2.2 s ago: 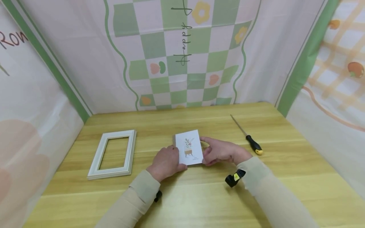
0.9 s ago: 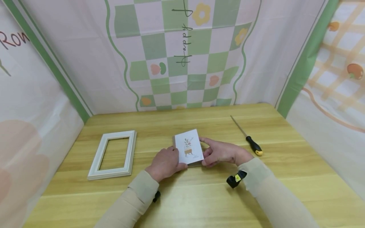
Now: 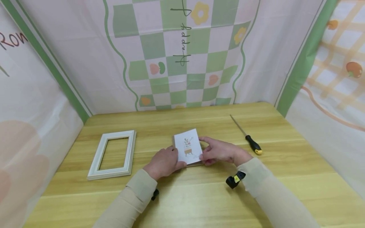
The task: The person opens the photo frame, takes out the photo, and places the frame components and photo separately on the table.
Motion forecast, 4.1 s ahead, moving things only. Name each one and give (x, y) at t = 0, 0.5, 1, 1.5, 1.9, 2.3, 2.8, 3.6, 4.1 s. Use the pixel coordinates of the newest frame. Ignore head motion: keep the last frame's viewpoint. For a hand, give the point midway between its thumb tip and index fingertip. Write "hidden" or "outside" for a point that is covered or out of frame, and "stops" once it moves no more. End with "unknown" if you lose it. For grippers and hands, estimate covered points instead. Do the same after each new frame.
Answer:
clear plastic sheet: (188, 146) (188, 146) (187, 146) (189, 142) (199, 139) (210, 138) (215, 141) (217, 146) (216, 141)
right hand: (207, 147) (207, 145) (204, 148) (208, 143) (218, 138) (227, 138) (232, 142) (238, 147) (239, 146)

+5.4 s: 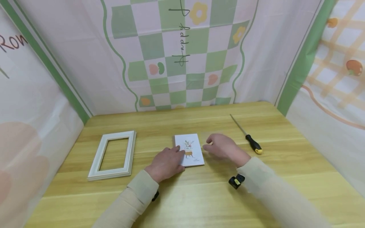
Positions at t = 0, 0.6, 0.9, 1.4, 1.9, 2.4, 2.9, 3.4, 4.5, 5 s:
white photo card with plant illustration: (189, 150) (189, 150) (190, 150) (190, 151) (190, 149) (189, 148) (188, 146) (189, 145) (182, 140) (175, 141)
left hand: (192, 161) (192, 161) (193, 161) (194, 161) (194, 159) (193, 158) (193, 157) (191, 159) (181, 142) (174, 142)
right hand: (213, 144) (201, 150) (199, 149) (197, 150) (198, 148) (204, 147) (206, 147) (206, 144) (200, 139) (199, 142)

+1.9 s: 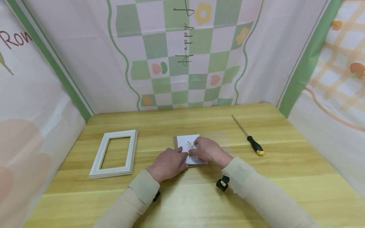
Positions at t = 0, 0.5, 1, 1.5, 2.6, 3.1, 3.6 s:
white photo card with plant illustration: (192, 149) (191, 148) (190, 146) (191, 145) (184, 140) (176, 141) (162, 146)
left hand: (196, 159) (195, 158) (194, 157) (193, 159) (182, 141) (176, 142) (164, 144)
right hand: (200, 148) (206, 147) (207, 147) (207, 144) (202, 140) (201, 142) (201, 143)

